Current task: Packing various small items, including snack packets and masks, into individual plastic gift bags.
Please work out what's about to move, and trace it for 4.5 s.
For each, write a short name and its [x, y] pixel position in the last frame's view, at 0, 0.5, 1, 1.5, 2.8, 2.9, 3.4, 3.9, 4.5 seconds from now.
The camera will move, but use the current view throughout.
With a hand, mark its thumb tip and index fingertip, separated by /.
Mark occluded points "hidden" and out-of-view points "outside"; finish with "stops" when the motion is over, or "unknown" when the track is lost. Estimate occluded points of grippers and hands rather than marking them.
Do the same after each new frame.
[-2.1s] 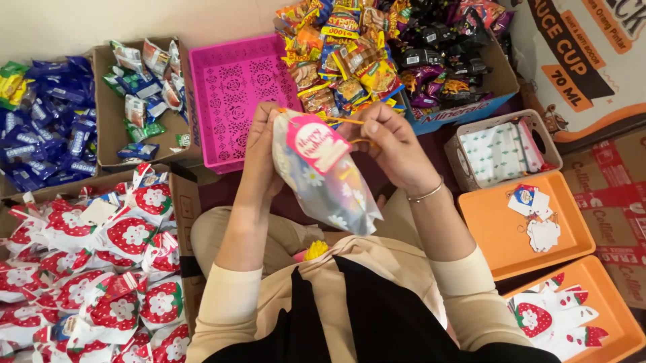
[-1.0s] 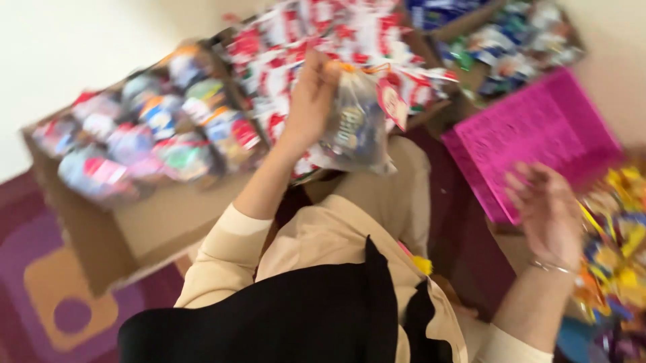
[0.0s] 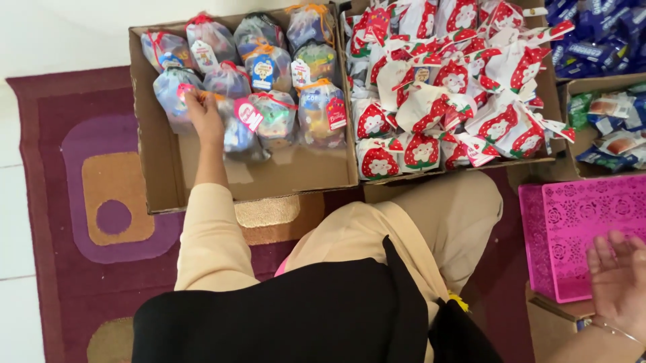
green-patterned bag with black drawstring: outside outside outside outside outside outside outside [489, 361] [480, 358]
left hand: [208, 97]/[204, 99] [316, 15]/outside [516, 197]/[523, 195] [480, 235]/[480, 229] outside outside outside outside outside
right hand: [638, 253]/[630, 238] outside outside outside outside outside outside outside [469, 351]/[469, 353]

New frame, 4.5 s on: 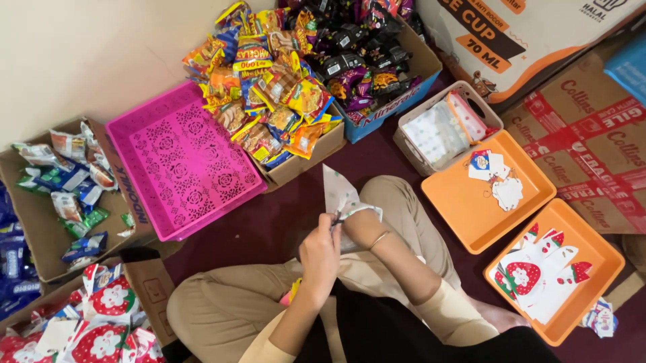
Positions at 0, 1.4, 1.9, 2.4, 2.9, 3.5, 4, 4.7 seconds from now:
green-patterned bag with black drawstring: [343, 202] [349, 162] [361, 163] [339, 158] [317, 154] [313, 106] [349, 143] [359, 156]
purple and black snack packet: hidden [350, 89] [399, 123] [380, 165] [366, 176] [360, 138] [363, 151] [361, 153]
left hand: [338, 226]/[334, 223] [330, 161]/[339, 132] [343, 162]/[351, 131] [340, 169]/[345, 140] [351, 186]/[361, 159] [341, 138]/[360, 111] [341, 149]/[355, 118] [351, 161]/[365, 131]
right hand: [337, 227]/[341, 220] [349, 92]/[366, 88] [405, 137]/[432, 119] [402, 176]/[408, 164] [370, 190]/[375, 178] [358, 159]/[367, 128] [379, 149]/[375, 133] [377, 159]/[379, 151]

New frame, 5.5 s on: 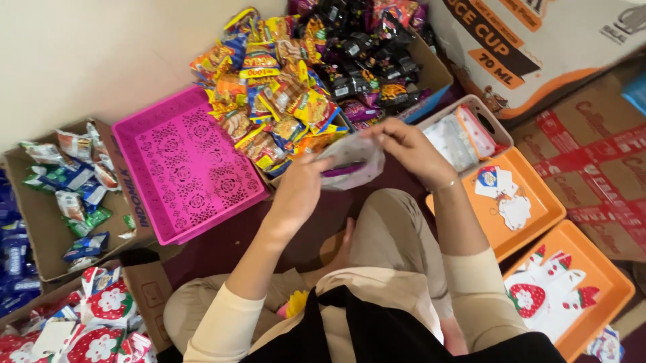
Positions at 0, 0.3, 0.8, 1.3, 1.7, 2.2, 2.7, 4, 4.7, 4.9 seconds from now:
green-patterned bag with black drawstring: [348, 164] [289, 160] [264, 156] [298, 167] [311, 175] [271, 163] [246, 172] outside [63, 213] [108, 213]
purple and black snack packet: [343, 169] [285, 166] [263, 165] [296, 176] hidden hidden hidden outside [65, 217] hidden
yellow and red noodle packet: [282, 95] [282, 95] [293, 72] [332, 125] [312, 172] hidden hidden outside [18, 232] hidden
white, green and orange snack packet: hidden hidden hidden hidden hidden hidden hidden hidden [100, 172] [106, 203]
left hand: [320, 170]/[338, 160] [266, 168]/[281, 146] [241, 172]/[249, 145] [272, 180]/[285, 149] [296, 186]/[309, 150] [294, 184]/[299, 142] [243, 185]/[238, 145] outside [65, 240]/[25, 210] [106, 237]/[72, 203]
right hand: [378, 139]/[364, 136] [311, 107]/[302, 86] [300, 89]/[297, 63] [344, 144]/[359, 108] [326, 164]/[318, 152] [295, 166]/[291, 164] [245, 163]/[237, 164] [109, 234]/[103, 233] [94, 172]/[101, 159] [127, 207]/[96, 186]

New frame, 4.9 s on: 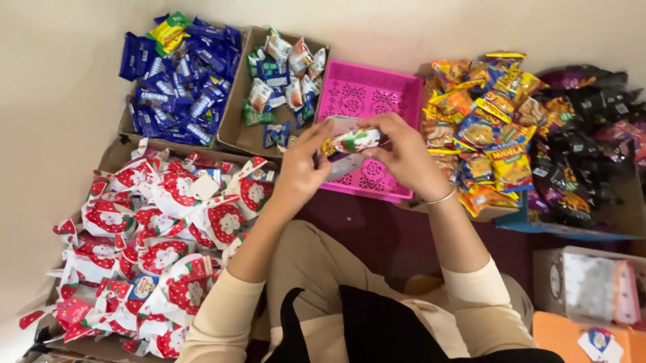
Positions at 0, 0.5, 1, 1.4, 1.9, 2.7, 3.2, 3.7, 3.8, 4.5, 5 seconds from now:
green-patterned bag with black drawstring: [346, 149] [349, 176] [256, 125] [126, 70] [103, 73] [352, 127] [471, 199] [508, 256] [519, 274] [538, 339] [546, 343]
white, green and orange snack packet: [352, 141] [340, 161] [230, 109] [125, 59] [103, 64] [341, 126] [463, 188] [517, 243] [525, 258] hidden hidden
blue Goriorio cookie packet: hidden hidden hidden hidden hidden [362, 120] [485, 203] [514, 262] [528, 274] hidden hidden
left hand: [325, 163]/[335, 124] [332, 168]/[340, 132] [257, 141]/[253, 94] [119, 88]/[77, 38] [81, 90]/[54, 45] [329, 143]/[338, 102] [439, 207]/[475, 174] [499, 254]/[546, 235] [523, 275]/[556, 259] [495, 295]/[497, 299] outside/[592, 342]
right hand: [361, 156]/[360, 125] [345, 143]/[341, 149] [270, 114]/[262, 110] [229, 72]/[209, 63] [218, 106]/[192, 89] [366, 136]/[361, 127] [469, 219]/[461, 210] [543, 278]/[541, 269] [575, 295]/[575, 293] outside outside

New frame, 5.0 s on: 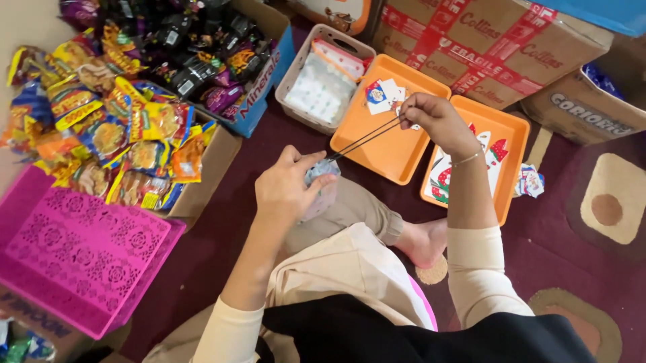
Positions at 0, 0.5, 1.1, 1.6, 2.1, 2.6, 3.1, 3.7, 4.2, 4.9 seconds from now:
green-patterned bag with black drawstring: [319, 189] [318, 168] [315, 162] [313, 164] [316, 176] [315, 183] [316, 184] [314, 187] [306, 191] [293, 193]
pink gift tag with white back: hidden hidden hidden [375, 98] [375, 120] [345, 142] [317, 143] hidden hidden [304, 223]
blue and white gift tag: [376, 95] [376, 95] hidden hidden [369, 138] stops
left hand: [332, 174]/[322, 156] [316, 157]/[311, 155] [313, 153]/[312, 146] [312, 157]/[312, 149] [315, 162]/[313, 161] [320, 168]/[318, 165] [321, 169]/[319, 166] [318, 171]/[316, 162] [305, 187]/[285, 174] [297, 178]/[300, 181]
right hand: [405, 111]/[399, 114] [375, 107]/[369, 104] [369, 99]/[368, 100] [365, 106]/[372, 108] [383, 112]/[384, 107] [357, 160]/[351, 143] [325, 172]/[318, 147] [345, 162]/[343, 160] [334, 149]/[336, 158] [286, 155]/[292, 167]

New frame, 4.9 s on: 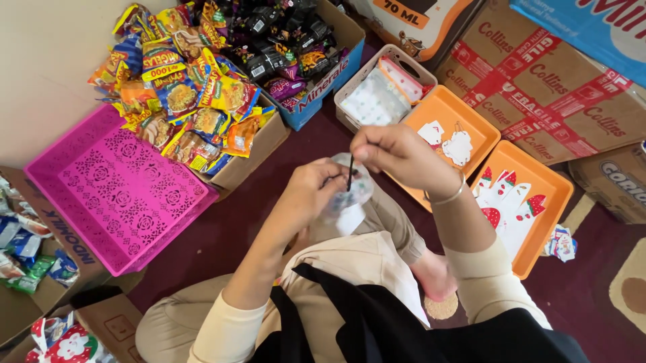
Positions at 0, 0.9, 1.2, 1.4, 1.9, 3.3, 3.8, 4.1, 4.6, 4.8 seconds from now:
green-patterned bag with black drawstring: [346, 189] [327, 180] [330, 177] [328, 169] [303, 176] [309, 204] [269, 196] [217, 242] outside outside
pink gift tag with white back: [349, 219] [327, 206] [319, 202] [314, 199] [321, 198] [334, 206] [294, 181] [245, 210] outside outside
left hand: [351, 176]/[352, 180] [320, 161]/[315, 162] [317, 163]/[320, 161] [321, 167]/[326, 163] [299, 158]/[304, 155] [318, 192]/[314, 174] [268, 188]/[255, 175] [210, 230]/[191, 224] outside outside
right hand: [354, 151]/[355, 164] [326, 168]/[323, 160] [334, 159]/[328, 159] [331, 158]/[330, 162] [300, 170]/[306, 159] [380, 110]/[373, 122] [301, 184]/[291, 176] [248, 208]/[232, 194] [183, 244]/[173, 241] [160, 264]/[152, 260]

